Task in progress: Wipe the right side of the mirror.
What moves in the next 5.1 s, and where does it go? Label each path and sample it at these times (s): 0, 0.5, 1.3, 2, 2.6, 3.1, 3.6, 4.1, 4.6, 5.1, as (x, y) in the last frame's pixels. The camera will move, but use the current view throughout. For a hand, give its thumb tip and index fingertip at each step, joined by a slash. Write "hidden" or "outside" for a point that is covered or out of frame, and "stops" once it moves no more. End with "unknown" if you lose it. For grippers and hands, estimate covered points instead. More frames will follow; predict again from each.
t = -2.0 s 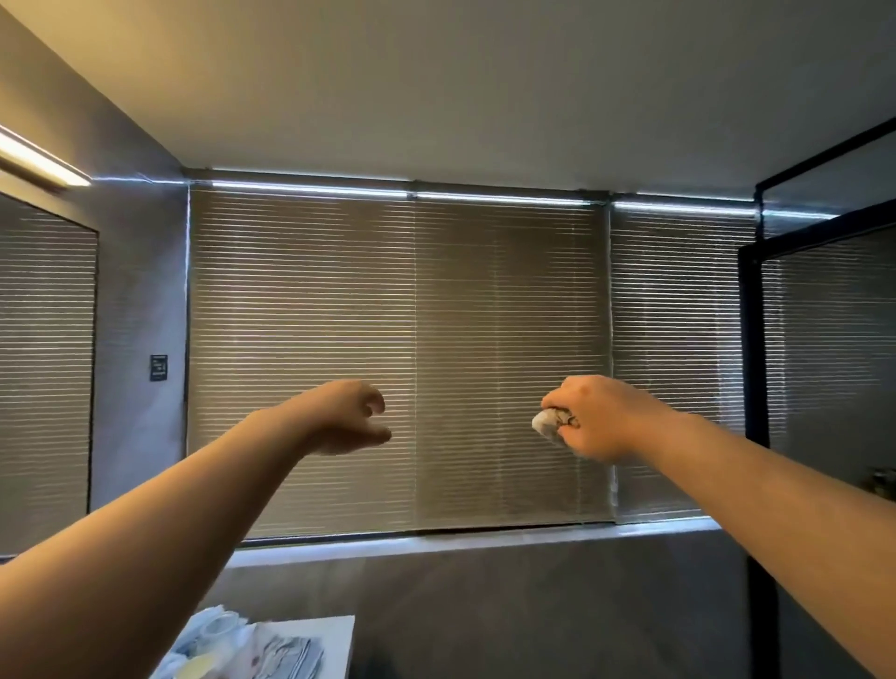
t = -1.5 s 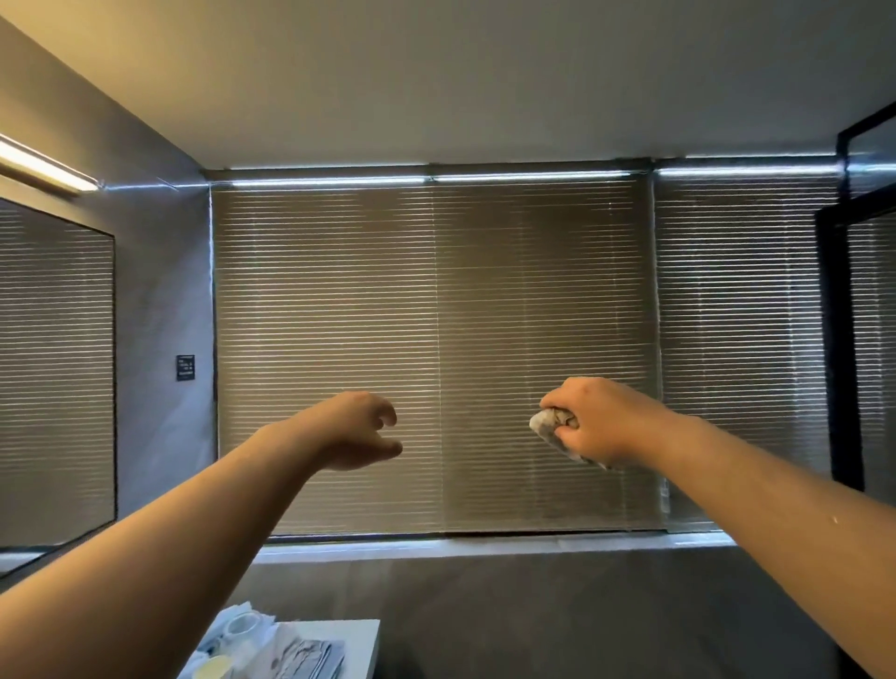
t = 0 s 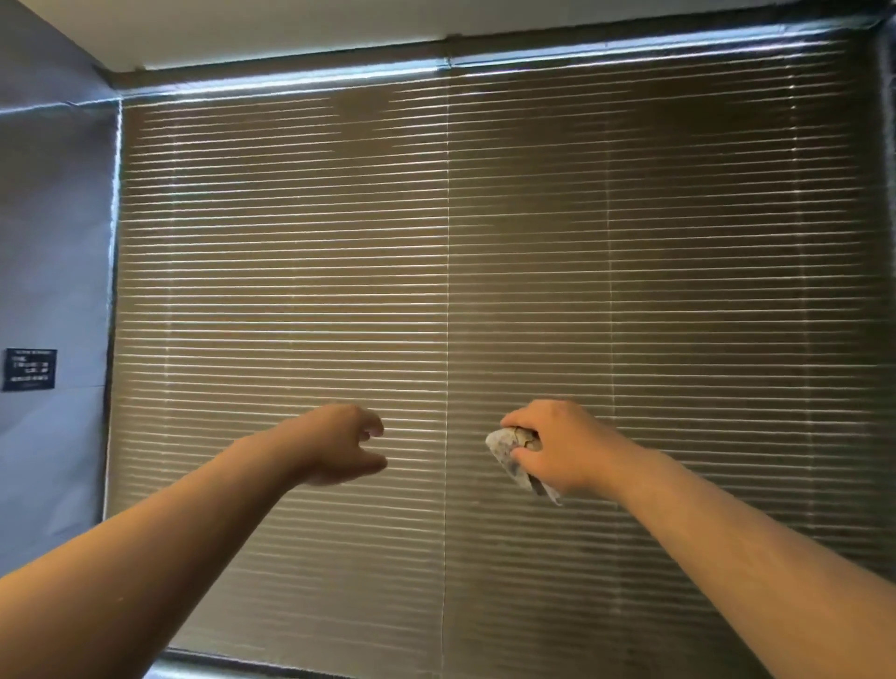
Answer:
white dotted cloth: (514, 452) (471, 434) (388, 419) (296, 453) (188, 482) (143, 525) (129, 532) (117, 538) (59, 529) (16, 497)
left hand: (388, 457)/(384, 428) (386, 443)/(381, 423) (386, 415)/(386, 409) (296, 452)/(274, 457) (160, 496)/(159, 497) (112, 507)/(111, 526) (76, 521)/(81, 524) (133, 522)/(96, 511) (72, 507)/(36, 524) (42, 490)/(27, 478)
right hand: (516, 449)/(504, 447) (474, 429)/(475, 438) (389, 410)/(387, 401) (292, 468)/(291, 440) (213, 467)/(203, 469) (182, 491)/(136, 509) (180, 487)/(133, 502) (112, 523)/(105, 516) (54, 526)/(70, 512) outside/(4, 501)

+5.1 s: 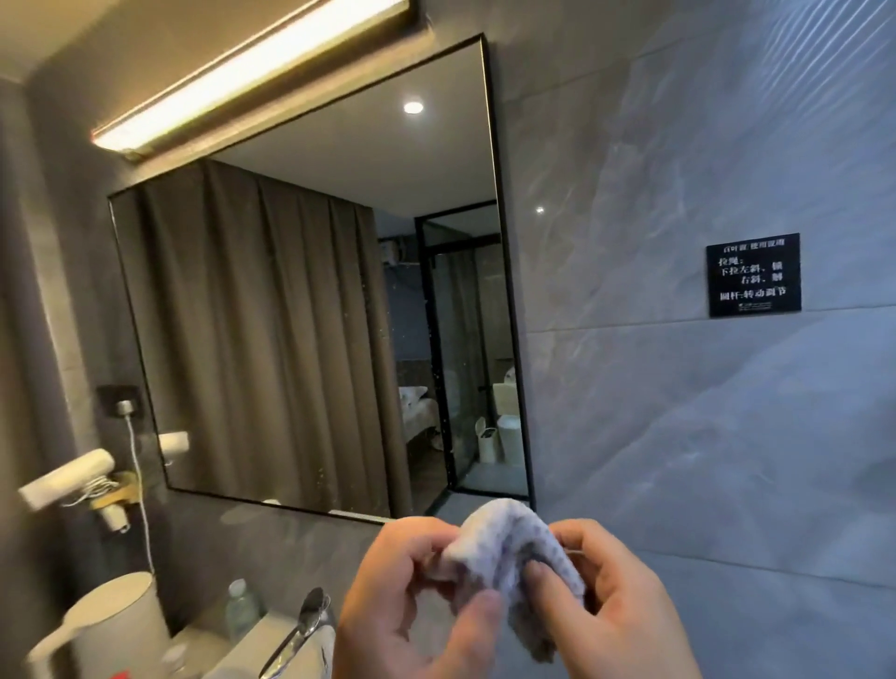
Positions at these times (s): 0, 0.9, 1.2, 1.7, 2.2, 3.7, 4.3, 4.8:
white dotted cloth: (507, 563) (417, 472) (380, 359) (414, 207) (465, 194) (482, 137) (476, 79) (480, 186)
left hand: (496, 590)/(483, 543) (431, 503)/(412, 452) (403, 381)/(387, 336) (414, 222)/(404, 212) (462, 194)/(461, 184) (475, 149)/(477, 128) (474, 87)/(480, 58) (477, 201)/(478, 177)
right hand: (521, 578)/(516, 552) (550, 425)/(540, 410) (575, 247)/(575, 215) (557, 234)/(562, 187) (557, 231)/(561, 188) (539, 245)/(557, 187) stops

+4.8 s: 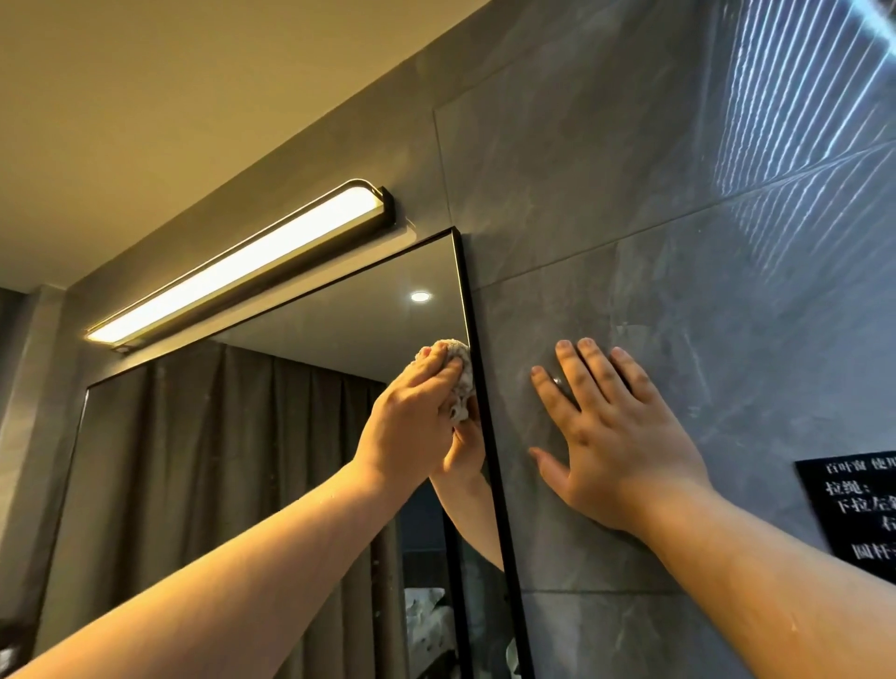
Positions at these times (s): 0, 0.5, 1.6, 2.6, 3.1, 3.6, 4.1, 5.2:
white dotted cloth: (456, 375) (436, 274) (456, 337) (463, 371) (457, 312) (473, 403) (483, 515) (492, 549)
left hand: (453, 394)/(454, 365) (425, 279)/(434, 247) (446, 354)/(453, 323) (457, 388)/(464, 353) (446, 332)/(455, 300) (457, 425)/(468, 390) (471, 563)/(489, 508) (482, 595)/(490, 533)
right hand: (539, 448)/(554, 374) (539, 447)/(554, 373) (538, 447)/(555, 373) (539, 446)/(553, 369) (538, 445)/(553, 370) (553, 500)/(565, 410) (579, 584)/(592, 477) (573, 589)/(590, 477)

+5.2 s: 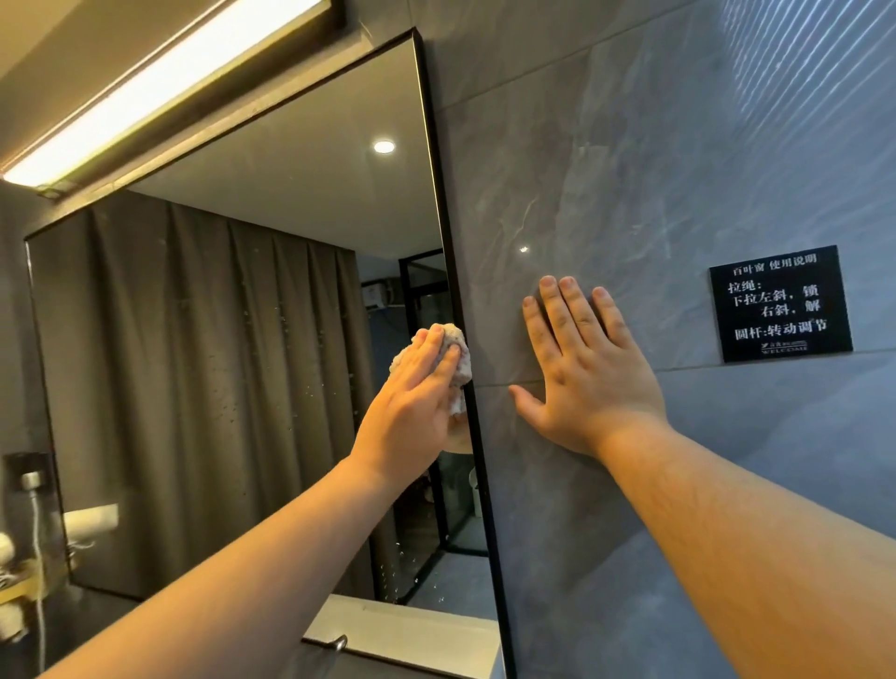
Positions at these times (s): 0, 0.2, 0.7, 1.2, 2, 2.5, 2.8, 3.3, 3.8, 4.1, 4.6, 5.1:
white dotted cloth: (451, 357) (428, 299) (455, 412) (439, 365) (461, 437) (438, 259) (446, 316) (456, 422) (461, 470) (464, 509) (418, 414) (457, 494)
left hand: (442, 391)/(449, 345) (422, 321)/(416, 279) (451, 455)/(450, 404) (419, 387)/(426, 341) (457, 457)/(452, 415) (420, 267)/(428, 230) (431, 331)/(437, 294) (456, 456)/(450, 406) (455, 502)/(461, 458) (457, 542)/(473, 505) (398, 433)/(409, 398) (446, 517)/(448, 475)
right hand: (515, 382)/(539, 296) (517, 381)/(539, 296) (517, 383)/(539, 296) (517, 382)/(540, 295) (518, 382)/(541, 293) (517, 380)/(541, 293) (517, 382)/(539, 292) (516, 380)/(538, 294) (517, 379)/(537, 291) (517, 378)/(537, 290) (526, 415)/(545, 334) (528, 416)/(545, 334)

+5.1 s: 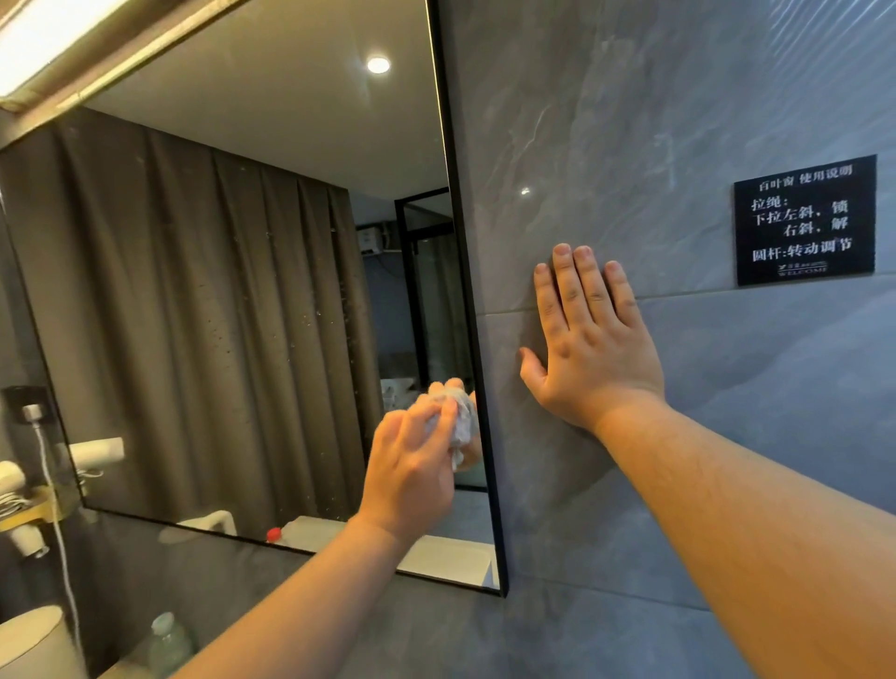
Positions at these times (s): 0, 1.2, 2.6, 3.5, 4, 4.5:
white dotted cloth: (456, 420) (450, 387) (453, 447) (471, 494) (491, 578) (430, 551)
left hand: (445, 441)/(448, 402) (435, 404)/(446, 367) (445, 460)/(447, 436) (465, 507)/(463, 478) (483, 594)/(485, 568) (422, 558)/(419, 548)
right hand: (530, 345)/(552, 259) (531, 343)/(551, 260) (540, 435)/(547, 360) stops

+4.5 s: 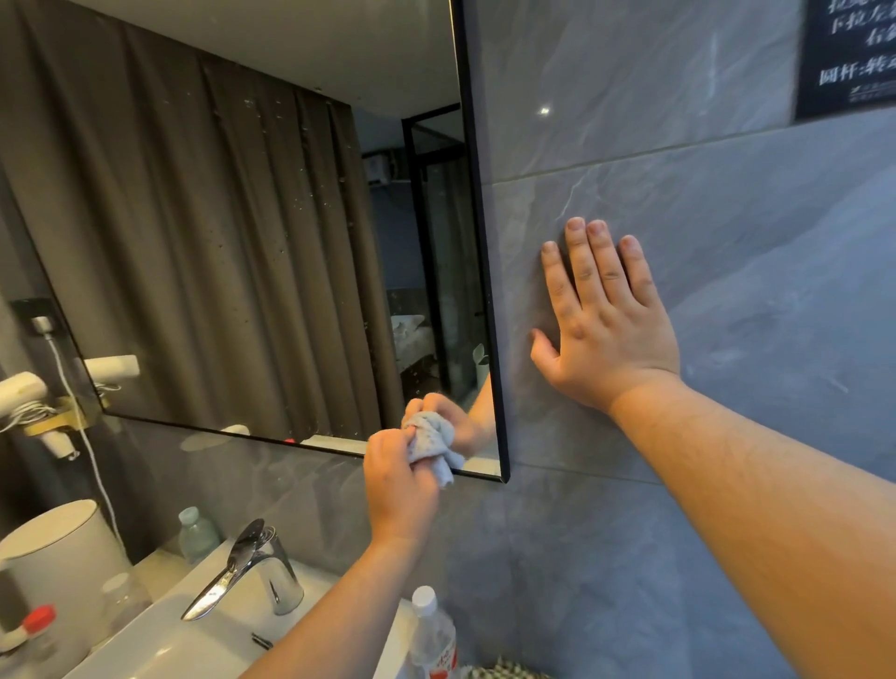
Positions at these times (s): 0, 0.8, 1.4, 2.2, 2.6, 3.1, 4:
white dotted cloth: (433, 442) (499, 452) (379, 428) (488, 467) (391, 451) (354, 424) (451, 391)
left hand: (425, 449)/(421, 440) (497, 465)/(493, 433) (382, 425)/(371, 416) (492, 474)/(482, 448) (394, 454)/(383, 444) (349, 422)/(356, 419) (446, 391)/(445, 369)

